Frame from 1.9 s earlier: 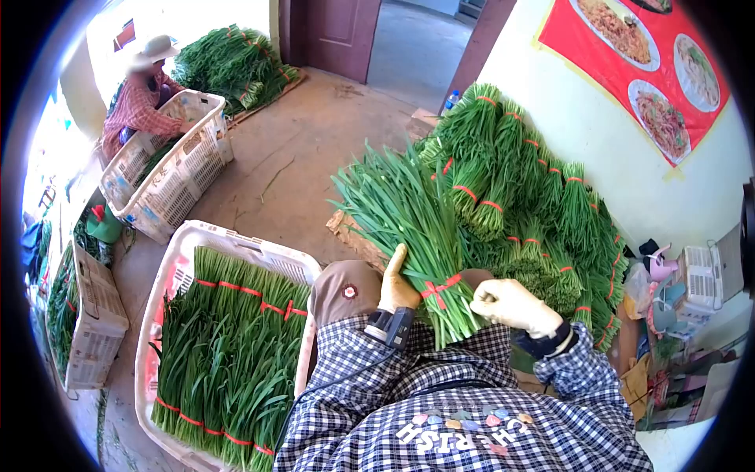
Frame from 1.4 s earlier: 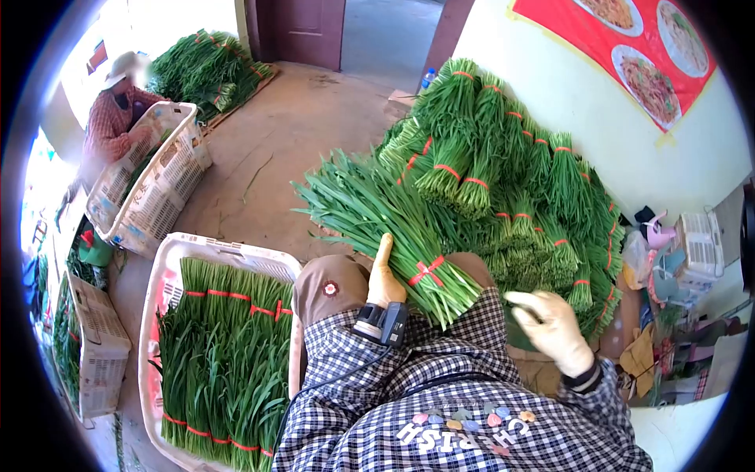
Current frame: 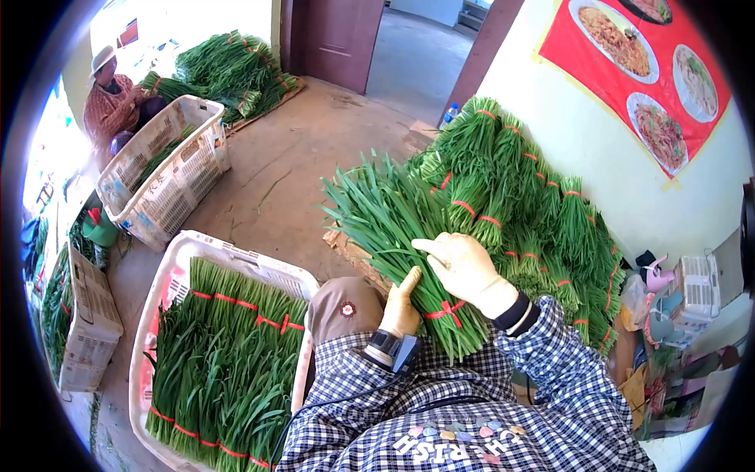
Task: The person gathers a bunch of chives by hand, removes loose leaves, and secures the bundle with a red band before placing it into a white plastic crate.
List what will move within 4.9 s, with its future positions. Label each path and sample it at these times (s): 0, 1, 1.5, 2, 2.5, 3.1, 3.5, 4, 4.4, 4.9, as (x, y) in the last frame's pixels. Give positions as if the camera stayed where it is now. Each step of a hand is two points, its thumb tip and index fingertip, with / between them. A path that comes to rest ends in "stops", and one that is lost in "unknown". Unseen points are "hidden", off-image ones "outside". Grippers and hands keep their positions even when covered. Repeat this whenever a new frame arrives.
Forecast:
chive bundle with red band: (407, 245) (433, 255) (492, 260) (501, 283) (507, 282) (500, 287) (503, 287) (509, 292) (508, 293) (501, 290)
left hand: (416, 266)/(421, 258) (431, 268)/(441, 265) (482, 277)/(481, 275) (490, 291)/(484, 288) (497, 296)/(488, 293) (489, 296)/(483, 290) (486, 300)/(484, 287) (483, 333)/(483, 284) stops
right hand: (430, 253)/(421, 239) (456, 265)/(456, 265) (503, 289)/(500, 294) (523, 305)/(522, 300) (515, 296)/(513, 293) (531, 300)/(534, 293) (499, 304)/(498, 313) (481, 361)/(485, 357) (527, 338)/(532, 322) (507, 314)/(505, 309)

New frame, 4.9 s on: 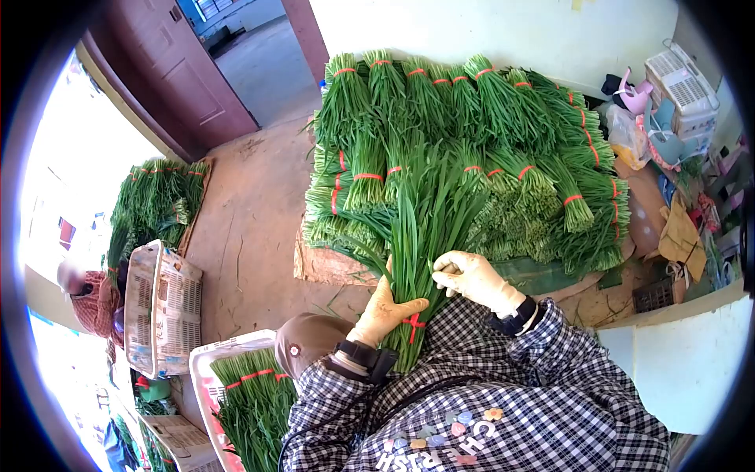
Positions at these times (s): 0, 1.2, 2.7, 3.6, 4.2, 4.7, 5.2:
chive bundle with red band: (420, 248) (435, 245) (426, 238) (424, 250) (423, 251) (437, 248) (457, 241)
loose chive leaf: hidden hidden (484, 213) (482, 248) hidden hidden hidden
left hand: (425, 300)/(401, 254) (429, 311)/(401, 250) (423, 304)/(387, 248) (428, 308)/(381, 256) (421, 304)/(400, 263) (415, 257)/(412, 252) (441, 266)/(433, 241)
right hand: (434, 273)/(434, 266) (442, 268)/(440, 272) (475, 218)/(470, 221) (468, 263)/(455, 257) (468, 328)/(460, 319) (585, 364)/(592, 360) (473, 250)/(469, 240)

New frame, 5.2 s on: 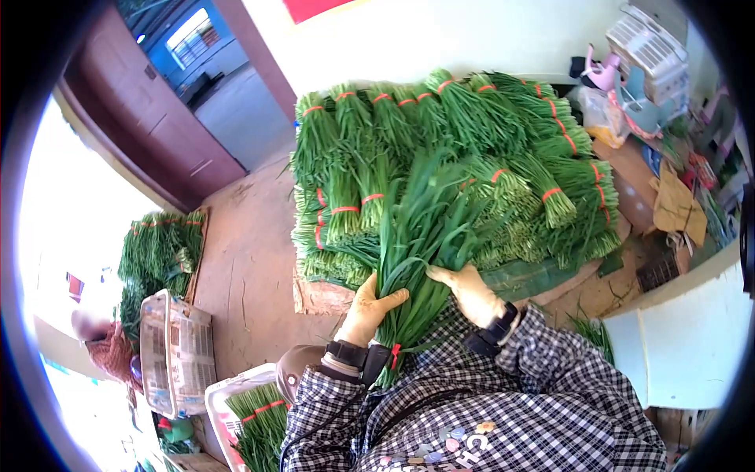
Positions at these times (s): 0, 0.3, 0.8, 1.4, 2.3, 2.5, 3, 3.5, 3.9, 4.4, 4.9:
chive bundle with red band: (419, 262) (417, 263) (427, 265) (455, 279) (433, 275) (430, 276) (435, 273) (429, 283) (426, 287) (426, 289) (421, 294)
loose chive leaf: hidden hidden hidden hidden hidden hidden hidden hidden hidden (465, 274) (490, 319)
left hand: (407, 289)/(399, 265) (391, 288)/(390, 270) (402, 284)/(401, 271) (429, 304)/(424, 287) (409, 293)/(406, 275) (401, 293)/(396, 277) (404, 306)/(416, 296) (405, 321)/(408, 295) (413, 321)/(415, 293) (399, 337)/(416, 295) (392, 329)/(397, 285)
right hand: (431, 269)/(433, 259) (460, 277)/(444, 285) (457, 318)/(472, 316) (458, 310)/(448, 301) (460, 336)/(452, 314) (434, 329)/(417, 313) (435, 334)/(418, 322) (437, 333)/(426, 315) (426, 293)/(437, 304) (419, 312)/(430, 310) (443, 342)/(444, 336)

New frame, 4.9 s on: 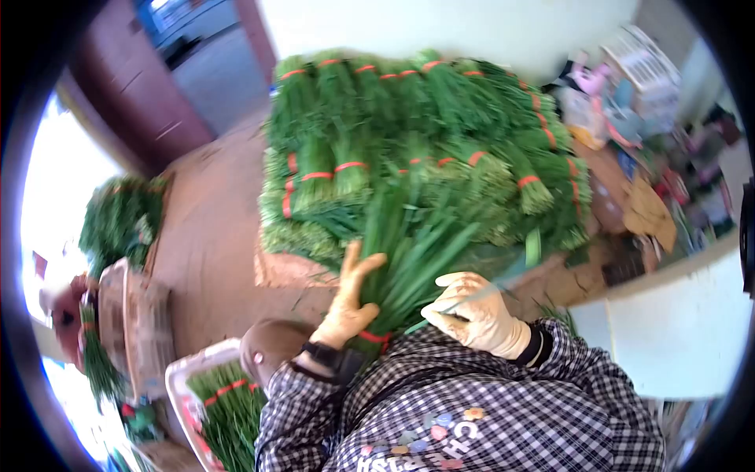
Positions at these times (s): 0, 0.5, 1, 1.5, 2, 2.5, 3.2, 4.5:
chive bundle with red band: (403, 265) (413, 263) (414, 257) (420, 259) (397, 263) (254, 258) outside (284, 411)
left hand: (369, 302)/(379, 254) (402, 265)/(373, 227) (391, 263)/(389, 244) (390, 271)/(374, 233) (365, 338)/(341, 288) (302, 311)/(298, 271) (283, 454)/(273, 441) (296, 402)/(259, 395)
right hand: (433, 315)/(434, 308) (573, 352)/(583, 353) (452, 256)/(441, 244) (457, 261)/(452, 252) (480, 227)/(479, 213) (330, 323)/(328, 266) (253, 442)/(244, 446) (228, 375)/(215, 367)

